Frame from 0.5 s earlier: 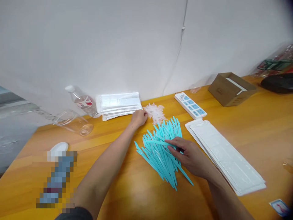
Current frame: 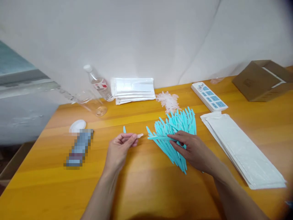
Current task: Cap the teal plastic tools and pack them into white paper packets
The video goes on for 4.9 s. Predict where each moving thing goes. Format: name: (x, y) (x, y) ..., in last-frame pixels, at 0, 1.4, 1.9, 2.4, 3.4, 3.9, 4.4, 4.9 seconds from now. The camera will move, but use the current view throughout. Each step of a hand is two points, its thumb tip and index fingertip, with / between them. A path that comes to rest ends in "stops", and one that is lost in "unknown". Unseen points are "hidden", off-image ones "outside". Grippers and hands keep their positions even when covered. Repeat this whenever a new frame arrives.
teal plastic tool: (125, 130) (125, 130) (125, 130) (119, 139) (117, 136) stops
teal plastic tool: (164, 138) (143, 157) (132, 144) (124, 142) (120, 133) stops
teal plastic tool: hidden hidden hidden hidden (156, 145) (172, 142) (169, 140) (146, 155)
small translucent cap: (140, 136) (134, 156) (126, 136) (128, 130) hidden hidden hidden hidden
small translucent cap: hidden hidden hidden hidden hidden hidden (154, 122) (136, 153)
left hand: (136, 135)/(134, 135) (129, 157)/(128, 156) (122, 146)/(123, 142) (125, 152)/(125, 141) (164, 112)/(164, 112) (167, 108)/(166, 109) (153, 122)/(153, 123) (133, 156)/(135, 153)
right hand: (172, 142)/(165, 139) (155, 157)/(149, 156) (135, 144)/(136, 151) (128, 138)/(131, 142) (160, 146)/(159, 147) (172, 144)/(172, 148) (170, 143)/(169, 144) (150, 155)/(150, 157)

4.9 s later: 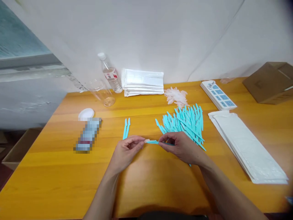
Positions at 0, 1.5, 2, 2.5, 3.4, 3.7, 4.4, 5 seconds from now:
teal plastic tool: (158, 142) (133, 133) (133, 123) stops
teal plastic tool: hidden (179, 142) (189, 135) (186, 132) (156, 143) (156, 144) (135, 134) (137, 137)
small translucent cap: (147, 141) (132, 121) hidden hidden hidden hidden hidden hidden
small translucent cap: hidden hidden hidden (167, 99) (141, 141) (145, 143) (135, 122) hidden
left hand: (144, 143)/(145, 141) (135, 123)/(132, 125) (173, 100)/(171, 101) (168, 100)/(165, 104) (139, 135)/(137, 141) (143, 138)/(140, 143) (133, 125)/(134, 125) (162, 103)/(161, 105)
right hand: (161, 143)/(160, 146) (177, 141)/(178, 141) (188, 141)/(187, 144) (186, 136)/(183, 134) (161, 145)/(159, 147) (160, 146)/(158, 148) (169, 141)/(170, 141) (165, 137)/(164, 138)

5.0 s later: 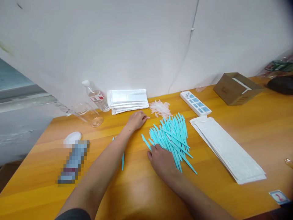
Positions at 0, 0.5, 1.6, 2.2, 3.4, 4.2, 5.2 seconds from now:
teal plastic tool: (147, 143) (141, 147) (140, 158) (141, 162) hidden hidden hidden
teal plastic tool: hidden hidden hidden hidden (168, 155) (166, 151) (156, 150)
small translucent cap: (148, 117) (130, 142) (130, 159) (138, 163) hidden hidden hidden
left hand: (148, 118)/(147, 119) (130, 145)/(132, 142) (131, 162)/(133, 160) (137, 164)/(139, 165) (143, 137)/(140, 142) (153, 119)/(152, 120) (137, 141)/(141, 139)
right hand: (153, 151)/(153, 153) (149, 149)/(149, 150) (148, 157)/(146, 158) (148, 160)/(146, 162) (170, 157)/(170, 157) (169, 153)/(168, 153) (158, 150)/(155, 152)

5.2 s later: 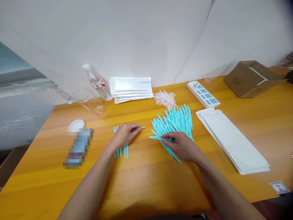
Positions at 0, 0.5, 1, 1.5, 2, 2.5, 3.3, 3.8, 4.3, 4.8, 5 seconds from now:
teal plastic tool: (161, 139) (154, 145) (144, 148) (128, 134) stops
teal plastic tool: hidden hidden hidden hidden (163, 142) (161, 140) (152, 140) (142, 139) (144, 148) (138, 144) (133, 137)
small translucent cap: (143, 127) (140, 146) (136, 144) (126, 128) hidden hidden hidden hidden hidden hidden hidden
small translucent cap: hidden hidden hidden hidden hidden hidden (138, 141) (142, 148) (139, 147) (135, 130) (133, 125)
left hand: (141, 130)/(145, 128) (137, 150)/(140, 144) (136, 146)/(134, 141) (132, 145)/(134, 141) (135, 151)/(136, 143) (159, 103)/(159, 102) (137, 140)/(142, 136) (140, 146)/(140, 146) (135, 146)/(136, 147) (131, 144)/(131, 141) (123, 150)/(124, 141)
right hand: (163, 140)/(160, 141) (156, 145)/(154, 147) (147, 150)/(143, 156) (145, 149)/(145, 152) (168, 148)/(168, 148) (171, 144)/(168, 147) (157, 143)/(158, 146) (149, 142)/(149, 145) (152, 149)/(152, 155) (139, 141)/(140, 148) (135, 133)/(137, 141)

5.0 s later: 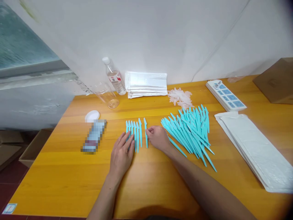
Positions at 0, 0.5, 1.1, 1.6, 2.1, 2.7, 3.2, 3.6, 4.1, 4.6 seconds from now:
teal plastic tool: (138, 136) (138, 136) (138, 136) (138, 136) (138, 136) (138, 136) (138, 136) (138, 136) (136, 133) (135, 131)
teal plastic tool: (176, 145) (176, 145) (170, 143) (181, 143) (196, 136) (171, 149) (156, 150) (147, 132) stops
small translucent cap: hidden hidden hidden hidden (177, 104) (153, 145) (146, 140) (145, 121) hidden hidden
left hand: (134, 144)/(136, 135) (136, 148)/(138, 137) (149, 155)/(153, 144) (171, 103)/(173, 102) (176, 105)/(178, 105) (150, 146)/(150, 144) (146, 143)/(144, 138) (134, 147)/(136, 139) (136, 150)/(139, 140) (136, 151)/(138, 139)
right hand: (147, 129)/(148, 137) (144, 131)/(145, 133) (177, 148)/(176, 150) (187, 152)/(186, 155) (198, 142)/(196, 145) (176, 150)/(175, 153) (159, 151)/(159, 158) (149, 133)/(149, 137) (153, 143)/(154, 147) (160, 149)/(160, 151)

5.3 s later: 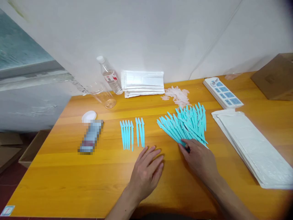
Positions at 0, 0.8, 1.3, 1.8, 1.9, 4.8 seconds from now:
teal plastic tool: (176, 138) (173, 140) (174, 147) (170, 143) (165, 145) hidden
left hand: (160, 166)/(166, 157) (151, 109)/(150, 107) (179, 100)/(177, 103) (145, 138)/(145, 138) (142, 142)/(143, 143) (139, 153)/(137, 143)
right hand: (182, 144)/(181, 141) (184, 143)/(181, 145) (187, 147)/(178, 148) (185, 144)/(175, 143) (179, 146)/(171, 145) unknown

